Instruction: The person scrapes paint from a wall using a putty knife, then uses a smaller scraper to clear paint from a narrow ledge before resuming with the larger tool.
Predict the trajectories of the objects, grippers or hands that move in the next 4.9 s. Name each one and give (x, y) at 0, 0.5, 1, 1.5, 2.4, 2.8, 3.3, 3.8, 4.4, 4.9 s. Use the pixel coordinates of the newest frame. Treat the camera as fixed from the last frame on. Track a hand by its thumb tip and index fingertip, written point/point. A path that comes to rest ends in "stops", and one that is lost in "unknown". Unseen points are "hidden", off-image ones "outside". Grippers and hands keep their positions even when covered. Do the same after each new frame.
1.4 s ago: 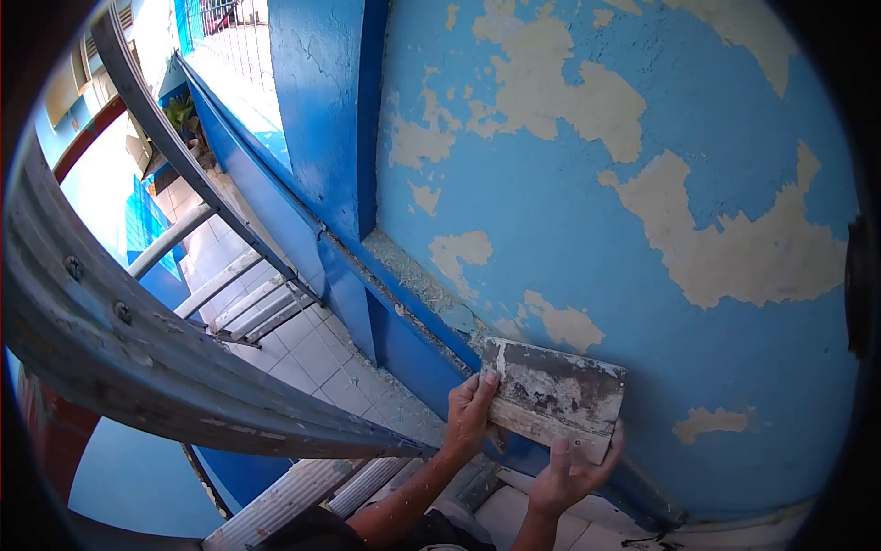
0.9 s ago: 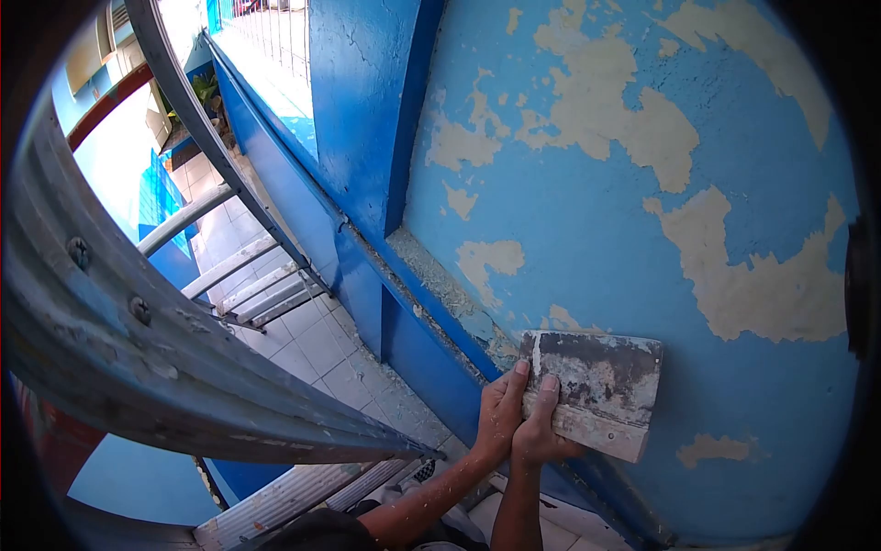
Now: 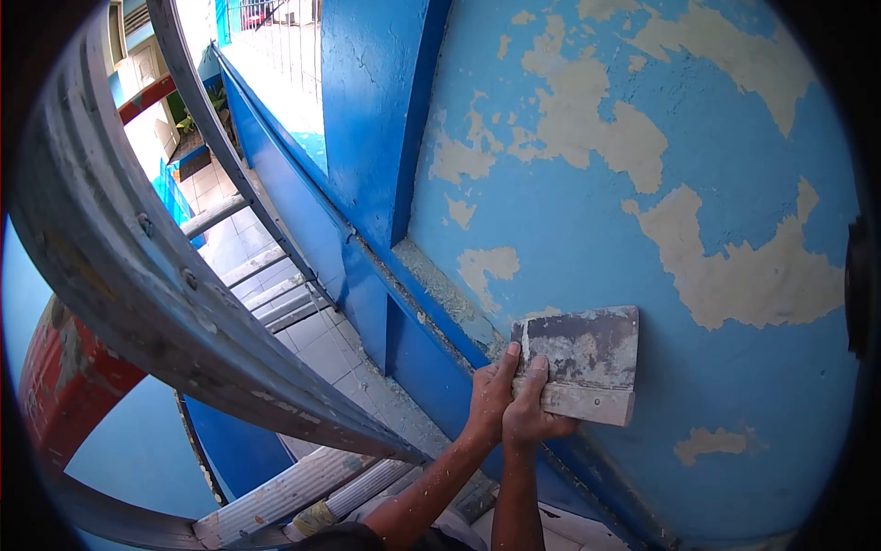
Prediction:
wide paint-stained putty knife: (578, 364) (570, 354) (573, 367) (565, 315) (565, 349) (590, 320) (584, 375) (547, 439) (580, 474) (579, 440)
small narrow scraper: hidden hidden hidden hidden hidden hidden hidden (483, 472) (518, 498) hidden
left hand: (512, 346)/(534, 368) (499, 335)/(521, 355) (504, 336)/(524, 353) (502, 321)/(524, 349) (501, 336)/(523, 361) (520, 320)/(540, 346) (519, 340)/(532, 359) (491, 397)/(500, 415) (552, 447)/(538, 460) (556, 404)/(528, 415)
right hand: (540, 363)/(567, 355) (532, 350)/(551, 343) (533, 351)/(552, 344) (532, 329)/(554, 324) (528, 353)/(545, 346) (555, 342)/(570, 336) (555, 365)/(568, 357) (544, 455)/(561, 437) (619, 493)/(613, 492) (614, 463)/(609, 466)

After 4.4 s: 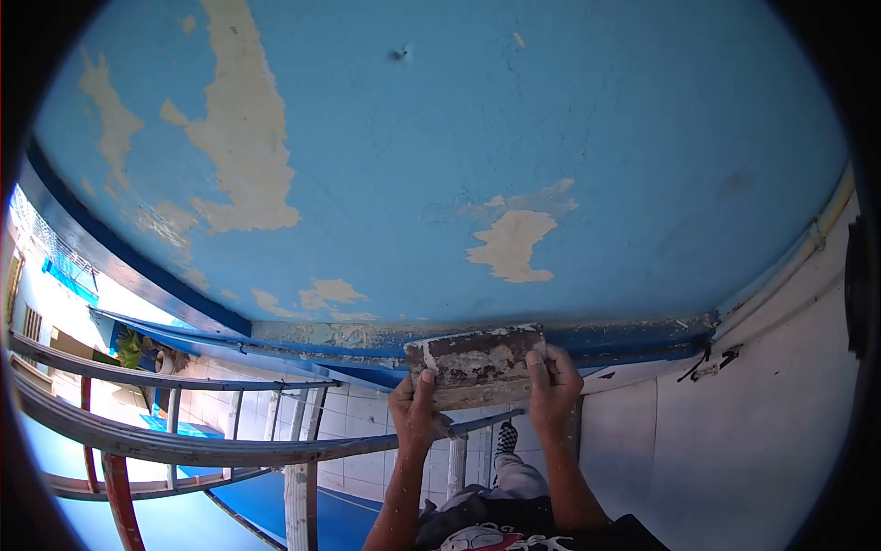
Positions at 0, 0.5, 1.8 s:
wide paint-stained putty knife: (476, 366) (448, 342) (609, 346)
left hand: (422, 368)/(435, 383) (398, 334)/(391, 359) (545, 383)/(557, 393)
right hand: (539, 351)/(536, 353) (505, 330)/(508, 335) (565, 368)/(601, 343)

